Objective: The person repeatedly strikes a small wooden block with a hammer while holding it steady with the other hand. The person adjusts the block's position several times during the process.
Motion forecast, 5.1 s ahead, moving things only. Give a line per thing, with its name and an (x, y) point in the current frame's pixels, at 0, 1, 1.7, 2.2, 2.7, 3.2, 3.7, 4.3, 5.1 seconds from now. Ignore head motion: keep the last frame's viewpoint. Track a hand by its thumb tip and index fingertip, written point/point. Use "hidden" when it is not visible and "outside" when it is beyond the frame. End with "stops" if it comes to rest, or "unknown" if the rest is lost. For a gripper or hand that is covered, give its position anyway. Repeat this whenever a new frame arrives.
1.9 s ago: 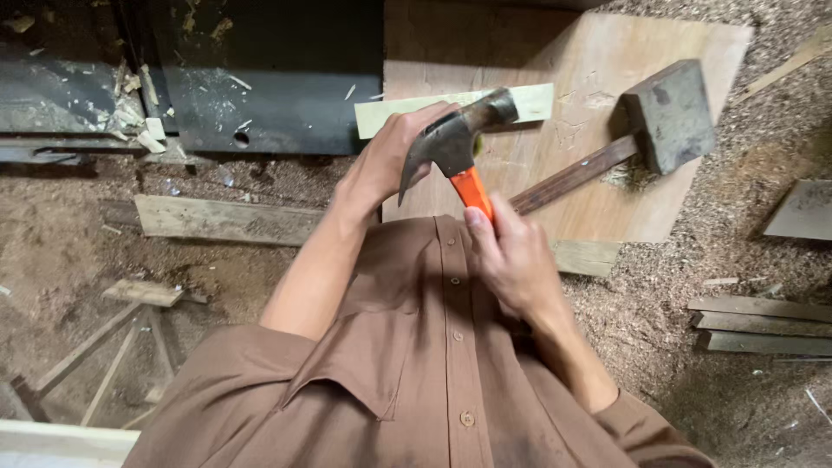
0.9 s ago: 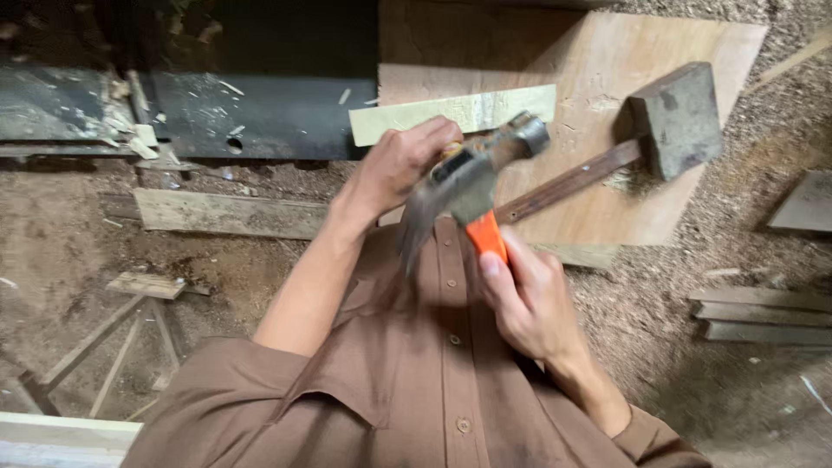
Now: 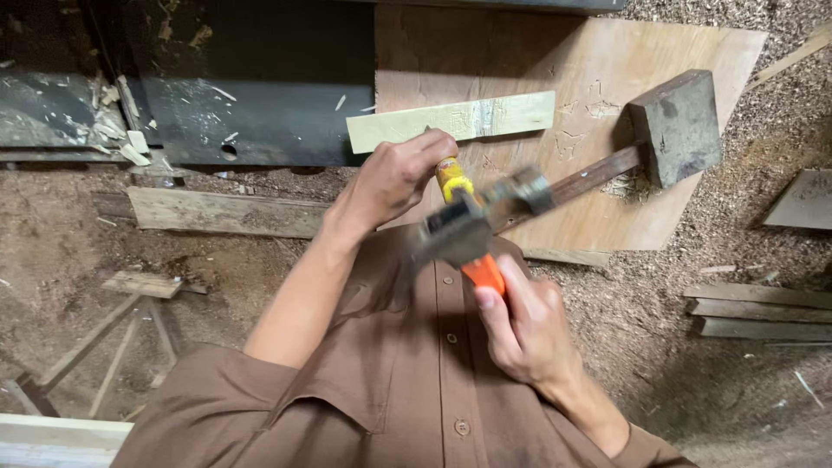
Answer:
claw hammer with orange handle: (480, 266) (482, 194) (488, 215) (542, 202) (525, 215) (504, 225) (483, 211) (470, 208) (482, 219)
chisel with yellow handle: (447, 168) hidden (457, 121) (416, 121) (417, 128) (422, 129) hidden hidden hidden
small pale wooden block: (451, 121) (450, 125) (449, 130) (467, 147) (459, 198) stops
left hand: (432, 168)/(453, 153) (438, 148)/(466, 111) (448, 137)/(464, 116) (425, 141)/(426, 133) (446, 138)/(444, 130) (431, 132)/(434, 122) (428, 145)/(449, 124) (426, 144)/(434, 139) (431, 157)/(449, 111)
right hand: (480, 283)/(479, 268) (486, 226)/(488, 253) (493, 245)/(493, 265) (540, 234)/(529, 259) (528, 249)/(518, 269) (506, 257)/(498, 275) (488, 239)/(487, 252) (481, 245)/(488, 265) (487, 248)/(493, 259)

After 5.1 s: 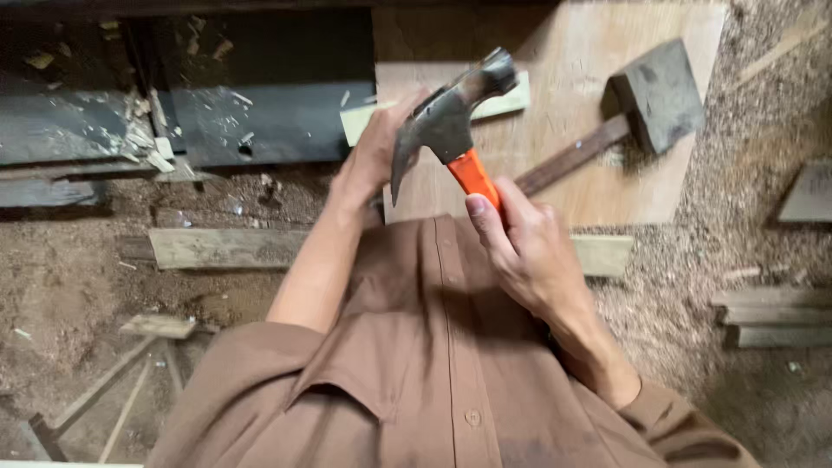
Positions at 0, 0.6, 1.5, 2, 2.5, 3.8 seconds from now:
claw hammer with orange handle: (465, 166) (451, 173) (459, 149) (466, 162) (452, 169) (506, 158)
left hand: (421, 137)/(436, 94) (411, 100)/(425, 127) (418, 133)/(442, 87) (412, 123)/(424, 85) (396, 108)/(419, 102) (439, 92)/(418, 84)
right hand: (472, 191)/(480, 209) (465, 200)/(473, 221) (465, 177)/(473, 212) (469, 185)/(473, 206) (459, 203)/(469, 216) (508, 186)/(497, 212)

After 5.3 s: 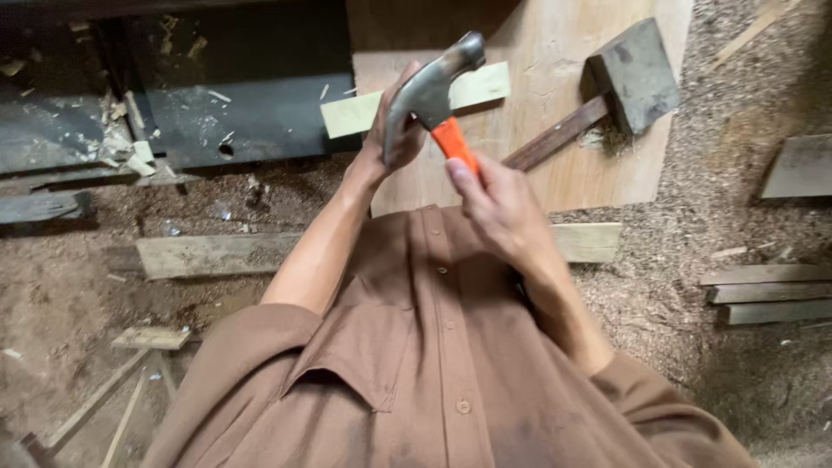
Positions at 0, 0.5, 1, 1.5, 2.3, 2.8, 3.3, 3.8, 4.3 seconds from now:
claw hammer with orange handle: (447, 134) (458, 130) (464, 161) (454, 163) (456, 160) (444, 134) (442, 134) (458, 154) (453, 150)
chisel with yellow handle: hidden hidden hidden hidden (420, 93) (435, 98) (449, 102) hidden hidden
left hand: (427, 111)/(435, 93) (432, 106)/(435, 85) (430, 121)/(441, 99) (437, 109)/(429, 102) (444, 101)/(436, 95) (433, 100)/(447, 80) (444, 113)/(450, 95) (427, 111)/(438, 86) (430, 116)/(444, 98)
right hand: (449, 159)/(458, 187) (467, 161)/(466, 192) (467, 191)/(478, 210) (456, 187)/(459, 204) (456, 182)/(459, 199) (455, 163)/(464, 176) (454, 159)/(457, 193) (464, 176)/(466, 206) (465, 174)/(467, 189)

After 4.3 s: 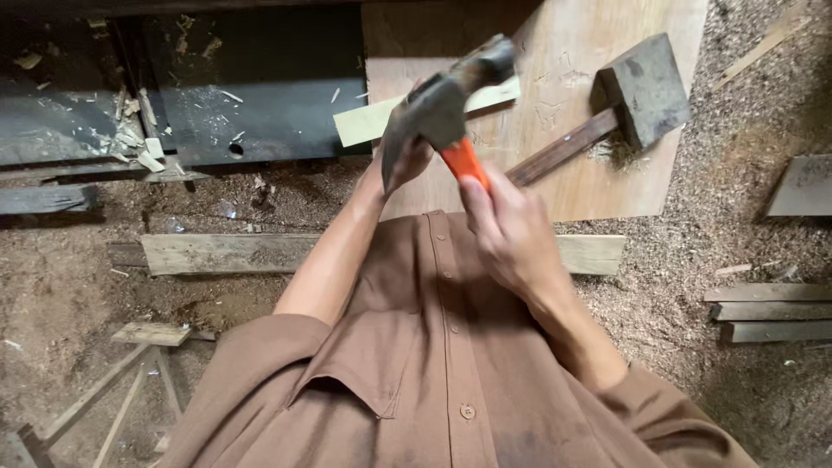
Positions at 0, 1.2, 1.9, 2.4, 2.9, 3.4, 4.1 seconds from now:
claw hammer with orange handle: (459, 156) (480, 158) (459, 150) (470, 158) (456, 135) (455, 144) (458, 152)
left hand: (435, 121)/(450, 104) (444, 112)/(443, 117) (404, 73)/(447, 92) (451, 111)/(452, 104) (456, 107)/(453, 103) (455, 106)/(453, 101) (446, 114)/(444, 111)
right hand: (470, 180)/(472, 195) (486, 177)/(478, 200) (465, 181)/(478, 193) (471, 181)/(467, 187) (461, 160)/(469, 174) (460, 164)/(471, 186) (467, 179)/(478, 190)

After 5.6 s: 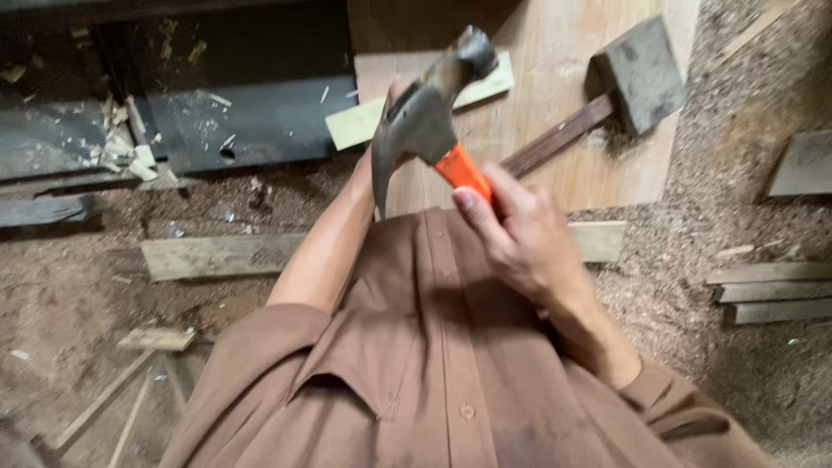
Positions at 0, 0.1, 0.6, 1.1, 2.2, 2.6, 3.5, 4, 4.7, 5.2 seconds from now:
claw hammer with orange handle: (455, 165) (447, 148) (440, 147) (505, 138) (489, 144) (470, 159) (472, 134) (505, 116) (504, 155) (471, 162)
chisel with yellow handle: hidden hidden hidden (429, 77) (422, 66) hidden hidden (412, 65) (422, 91) (426, 95)
left hand: (446, 101)/(444, 111) (450, 97)/(444, 108) (457, 104)/(447, 102) (451, 84)/(451, 75) (457, 75)/(448, 80) (461, 81)/(461, 80) (448, 98)/(466, 76) (444, 52)/(439, 70) (437, 80)/(438, 96) (458, 103)/(445, 98)
right hand: (467, 191)/(477, 206) (456, 170)/(467, 187) (448, 173)/(460, 194) (505, 158)/(505, 188) (491, 170)/(488, 194) (469, 174)/(472, 197) (481, 154)/(479, 184) (518, 132)/(502, 179) (509, 167)/(486, 168) (477, 173)/(481, 184)

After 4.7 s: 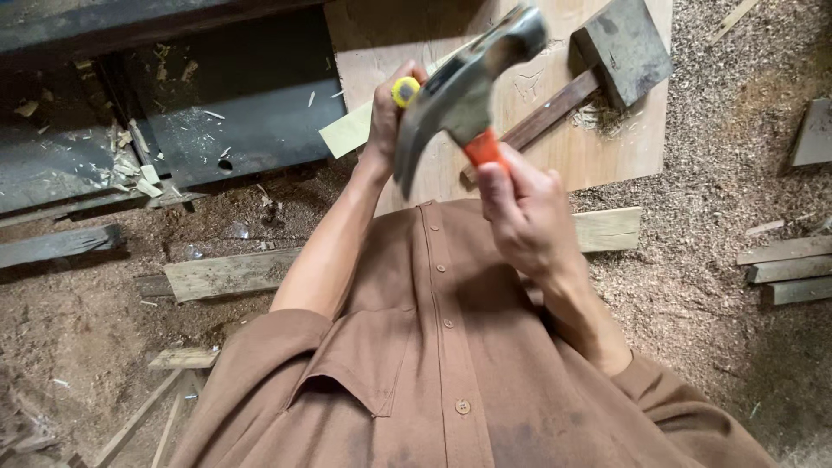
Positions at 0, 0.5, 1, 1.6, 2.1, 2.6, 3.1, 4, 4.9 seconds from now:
claw hammer with orange handle: (482, 149) (452, 158) (440, 158) (477, 211) (484, 235) (466, 178) (463, 161) (473, 151) (415, 117)
chisel with yellow handle: (407, 94) (410, 97) (413, 106) (440, 140) (441, 150) (429, 121) (429, 111) (429, 102) hidden
left hand: (421, 81)/(424, 97) (443, 102)/(430, 98) (448, 109)/(437, 110) (473, 132)/(451, 136) (471, 136)/(451, 147) (460, 105)/(438, 114) (459, 107)/(439, 108) (452, 101)/(440, 106) (394, 108)/(388, 103)
right hand: (485, 161)/(469, 163) (457, 169)/(466, 180) (443, 184)/(464, 196) (465, 218)/(473, 220) (469, 235)/(476, 237) (471, 197)/(490, 211) (463, 176)/(479, 191) (480, 170)/(489, 204) (414, 157)/(429, 170)

